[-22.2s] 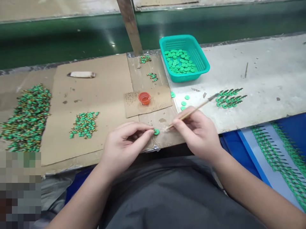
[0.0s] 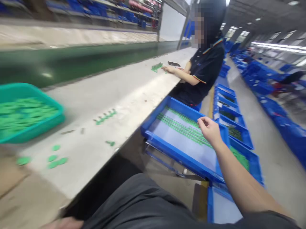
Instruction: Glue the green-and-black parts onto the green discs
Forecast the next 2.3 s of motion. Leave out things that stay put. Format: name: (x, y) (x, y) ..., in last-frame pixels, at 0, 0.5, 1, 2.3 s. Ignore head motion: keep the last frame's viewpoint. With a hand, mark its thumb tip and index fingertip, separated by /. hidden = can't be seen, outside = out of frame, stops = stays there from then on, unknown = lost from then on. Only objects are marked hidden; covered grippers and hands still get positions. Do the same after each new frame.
thin wooden glue brush: hidden hidden outside (38, 199)
green disc with green-and-black part: (111, 144) (118, 141) (112, 157) (110, 191)
right hand: (195, 120)/(195, 122) (107, 150)/(100, 147) (76, 171)/(86, 158) outside/(77, 204)

